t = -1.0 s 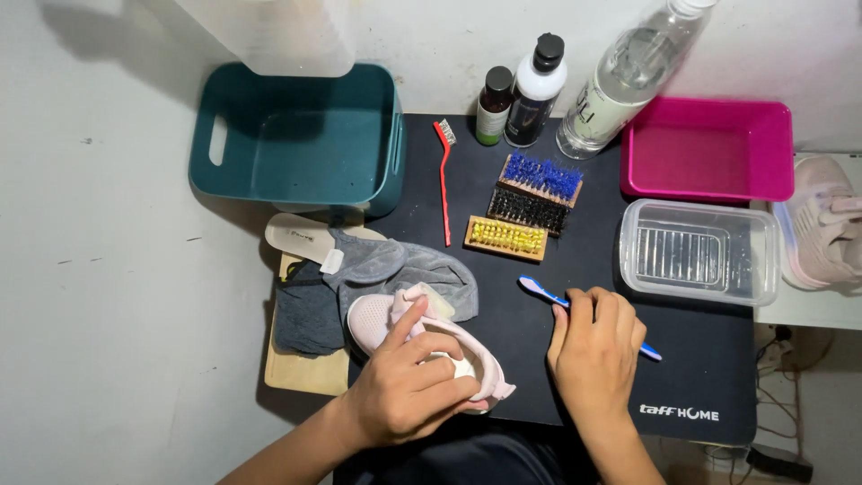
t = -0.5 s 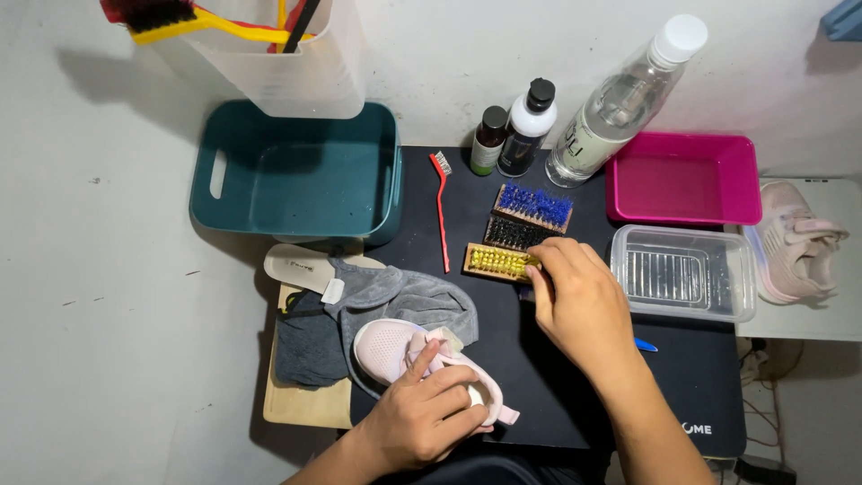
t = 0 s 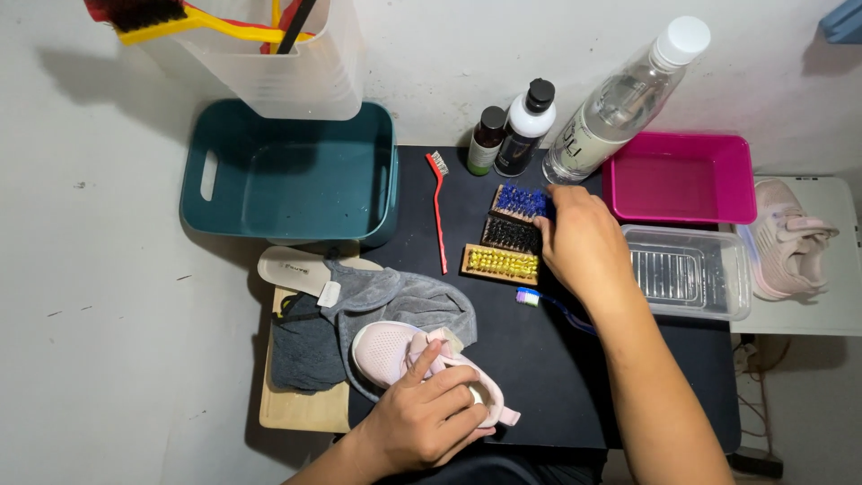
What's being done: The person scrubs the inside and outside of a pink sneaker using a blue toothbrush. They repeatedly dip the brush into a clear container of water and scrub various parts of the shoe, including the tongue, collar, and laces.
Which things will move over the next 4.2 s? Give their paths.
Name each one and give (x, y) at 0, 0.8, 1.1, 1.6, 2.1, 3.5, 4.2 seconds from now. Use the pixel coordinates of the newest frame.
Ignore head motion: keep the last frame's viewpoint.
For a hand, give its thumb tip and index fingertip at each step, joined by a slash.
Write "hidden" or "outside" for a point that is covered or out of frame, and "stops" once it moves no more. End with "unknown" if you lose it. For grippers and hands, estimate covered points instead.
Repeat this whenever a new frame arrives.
pink sneaker: (428, 368) (434, 357) (437, 357) (437, 358) (437, 354) (451, 361) (458, 358)
black-bristled wooden brush: (516, 236) (516, 236) (522, 235) (522, 247) (590, 333) (706, 332) (652, 266)
left hand: (494, 422)/(476, 412) (499, 406)/(482, 390) (502, 411)/(481, 395) (504, 411)/(481, 397) (505, 406)/(484, 390) (524, 404)/(503, 402) (535, 402)/(503, 398)
right hand: (544, 219)/(553, 187) (547, 263)/(560, 238) (551, 263)/(555, 233) (549, 272)/(556, 251) (622, 360)/(627, 305) (716, 331)/(692, 312) (641, 278)/(639, 244)

